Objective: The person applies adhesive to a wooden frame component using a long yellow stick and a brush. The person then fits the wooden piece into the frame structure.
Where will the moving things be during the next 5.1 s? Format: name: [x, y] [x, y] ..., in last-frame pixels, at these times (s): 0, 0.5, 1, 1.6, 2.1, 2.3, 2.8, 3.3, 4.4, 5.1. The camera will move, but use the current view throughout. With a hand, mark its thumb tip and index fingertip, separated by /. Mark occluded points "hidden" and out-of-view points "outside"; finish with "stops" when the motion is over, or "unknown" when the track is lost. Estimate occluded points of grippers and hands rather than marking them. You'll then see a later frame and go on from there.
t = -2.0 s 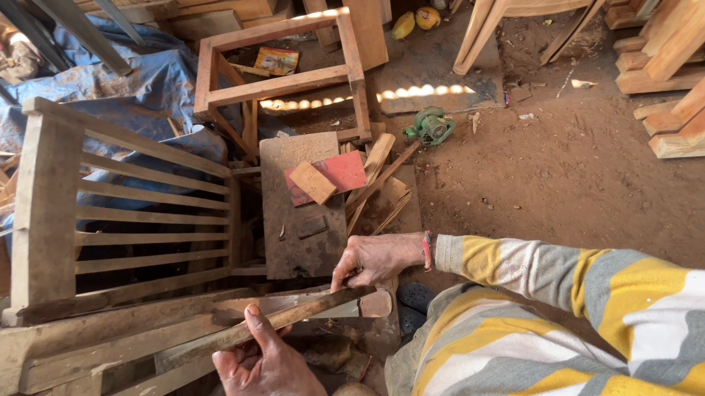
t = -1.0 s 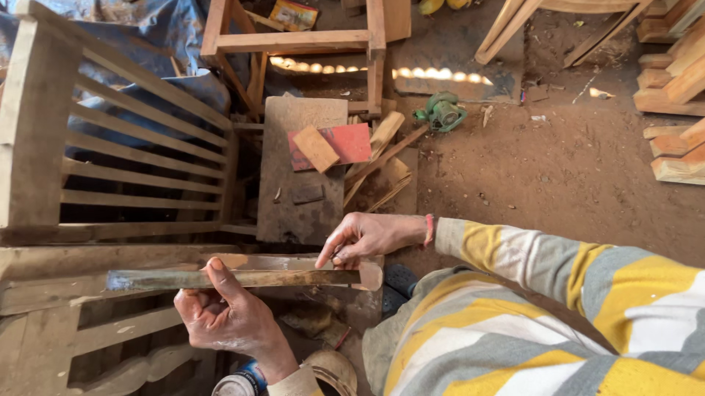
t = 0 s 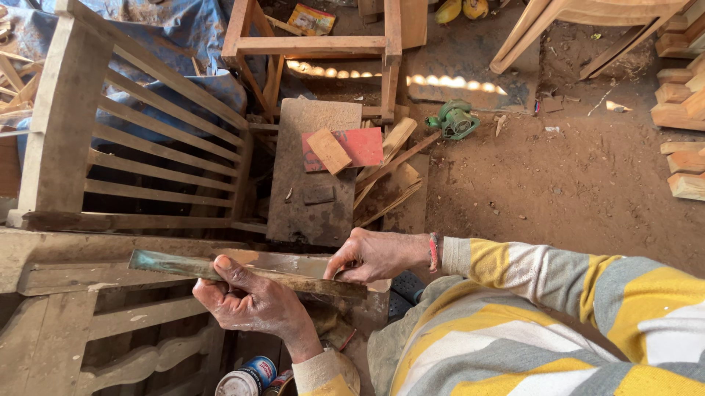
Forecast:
long flat metal blade with yellow paint patches: [249, 275] [253, 275] [252, 268] [259, 290] [262, 188] [260, 177] [265, 181] [267, 179] [281, 223] [306, 248]
left hand: [218, 258]/[234, 276] [223, 254]/[239, 276] [217, 247]/[235, 269] [180, 302]/[213, 270] [295, 236]/[304, 228] [311, 228]/[320, 224] [316, 227]/[325, 223] [306, 228]/[325, 226] [232, 234]/[246, 214] [282, 240]/[285, 248]
right hand: [344, 281]/[328, 282] [350, 286]/[334, 286] [351, 285]/[334, 279] [315, 283]/[308, 297] [307, 208]/[302, 212] [304, 197]/[300, 203] [306, 199]/[303, 207] [309, 197]/[304, 206] [326, 230]/[321, 233] [351, 249]/[353, 261]

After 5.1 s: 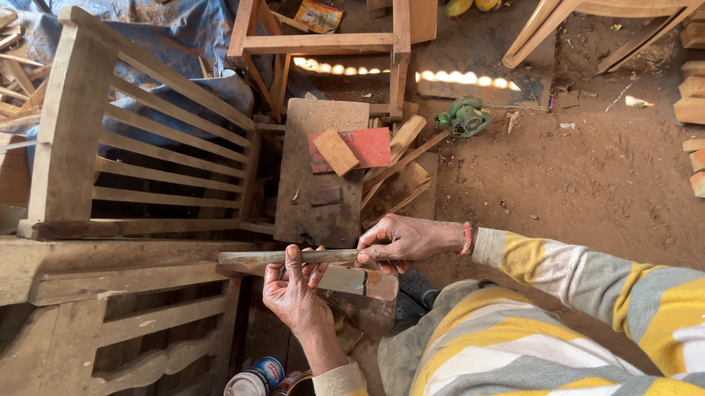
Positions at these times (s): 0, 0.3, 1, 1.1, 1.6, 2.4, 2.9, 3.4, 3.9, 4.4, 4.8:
long flat metal blade with yellow paint patches: [314, 256] [321, 257] [351, 269] [351, 268] [350, 262] [347, 268] [343, 266] stops
left hand: [290, 248]/[293, 255] [282, 266]/[288, 259] [336, 269]/[294, 277] [338, 268]/[292, 276] [351, 263]/[291, 270] [343, 267]/[283, 271] [344, 267]/[283, 273] [339, 268]/[286, 274] [339, 268]/[287, 275] [340, 268]/[288, 274] [313, 273]/[292, 274]
right hand: [361, 258]/[363, 269] [368, 254]/[353, 251] [389, 269]/[368, 268] [386, 267]/[365, 268] [377, 260]/[359, 261] [374, 268]/[350, 267] stops

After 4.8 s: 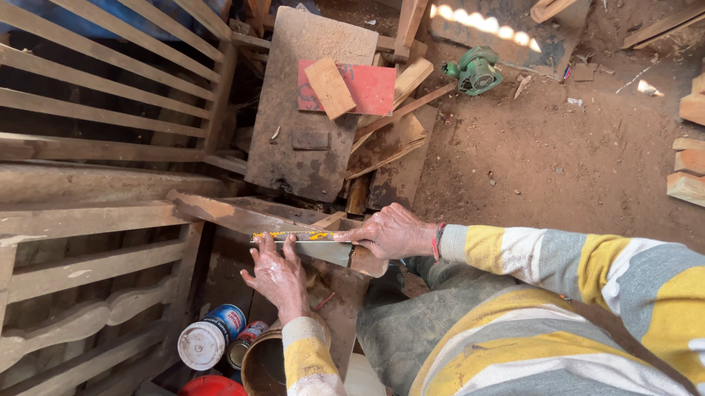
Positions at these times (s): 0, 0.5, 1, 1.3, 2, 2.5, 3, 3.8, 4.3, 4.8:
long flat metal blade with yellow paint patches: [324, 236] [323, 235] [324, 234] [319, 235] [292, 225] [304, 231] [336, 233] [299, 247] [293, 237] [299, 228]
left hand: [292, 236]/[266, 233] [293, 237]/[267, 233] [293, 236]/[268, 232] [289, 234]/[261, 233] [282, 230]/[232, 231] [292, 237]/[246, 235] [318, 237]/[276, 230] [292, 255]/[250, 244] [280, 241]/[239, 237] [289, 231]/[245, 227]
right hand: [362, 244]/[334, 238] [366, 241]/[336, 238] [362, 243]/[336, 237] [357, 244]/[332, 238] [339, 230]/[317, 227] [352, 239]/[330, 234] [390, 240]/[371, 234] [354, 247]/[321, 246] [344, 237]/[313, 237] [355, 232]/[321, 231]

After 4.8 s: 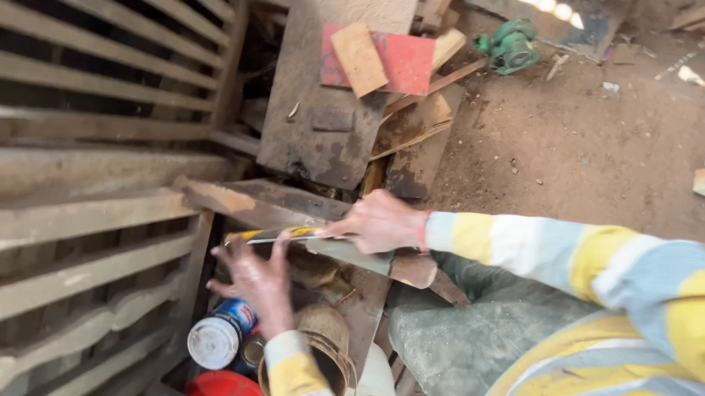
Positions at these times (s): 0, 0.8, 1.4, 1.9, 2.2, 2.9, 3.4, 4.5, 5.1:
long flat metal blade with yellow paint patches: [308, 232] [415, 263] [433, 263] [400, 260] [308, 232] [323, 238] [304, 234] [284, 227] [285, 246]
left hand: [296, 236]/[243, 231] [390, 259]/[327, 260] [393, 264]/[334, 265] [375, 265]/[321, 260] [291, 240]/[240, 237] [311, 248]/[266, 236] [291, 234]/[240, 233] [272, 230]/[224, 227] [269, 249]/[225, 257]
right hand: [373, 235]/[335, 235] [474, 274]/[433, 264] [484, 274]/[438, 267] [468, 270]/[423, 262] [369, 239]/[336, 235] [389, 246]/[352, 240] [364, 239]/[321, 235] [349, 228]/[313, 226] [343, 242]/[311, 245]

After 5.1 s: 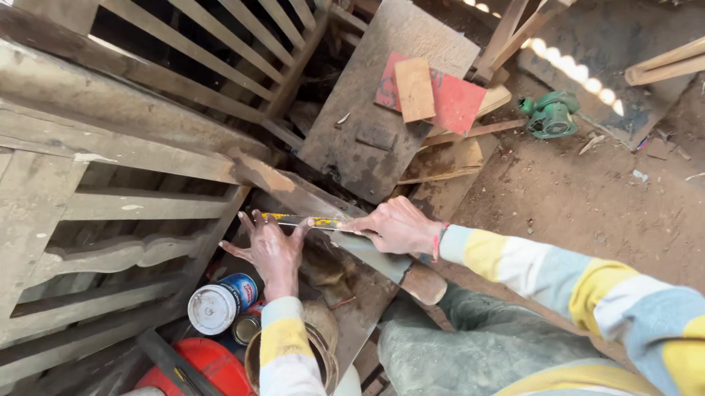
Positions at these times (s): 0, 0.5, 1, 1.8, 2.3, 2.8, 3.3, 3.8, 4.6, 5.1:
long flat metal blade with yellow paint patches: [331, 223] [328, 209] [369, 220] [388, 264] [399, 274] [399, 250] [437, 315] [434, 278] [423, 253] [374, 229]
left hand: [317, 221]/[275, 216] [312, 206]/[261, 199] [347, 228]/[297, 217] [281, 247]/[291, 249] [306, 253]/[308, 251] [391, 249]/[388, 229] [470, 287]/[465, 277] [460, 278]/[455, 261] [414, 249]/[344, 233] [356, 223]/[294, 206]
right hand: [384, 236]/[353, 230] [389, 225]/[362, 216] [429, 247]/[397, 235] [474, 244]/[435, 267] [498, 286]/[437, 276] [469, 321]/[438, 266] [511, 326]/[484, 273] [486, 303]/[464, 259] [467, 271]/[439, 256] [417, 241]/[389, 230]

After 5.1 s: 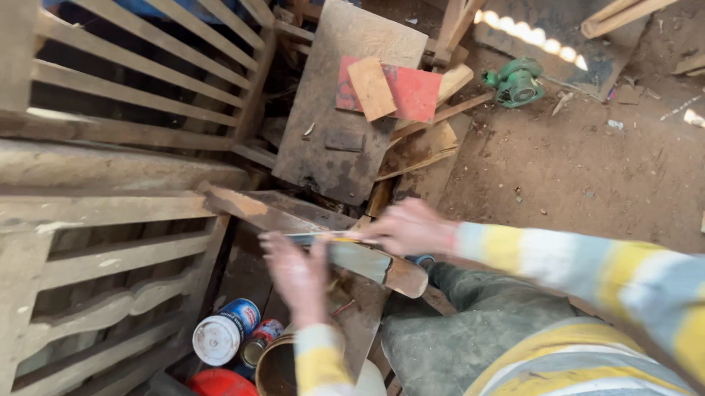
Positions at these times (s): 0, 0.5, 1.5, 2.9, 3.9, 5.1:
long flat metal blade with yellow paint patches: [347, 239] [385, 243] [440, 266] [298, 228] [373, 237] [331, 228]
left hand: [329, 237]/[268, 233] [365, 239]/[294, 231] [416, 255]/[336, 250] [290, 225]/[219, 224] [358, 237]/[284, 232] [320, 230]/[252, 233]
right hand: [389, 242]/[361, 237] [432, 249]/[406, 247] [479, 280]/[446, 266] [338, 230]/[314, 229] [424, 243]/[401, 239] [377, 238]/[356, 233]

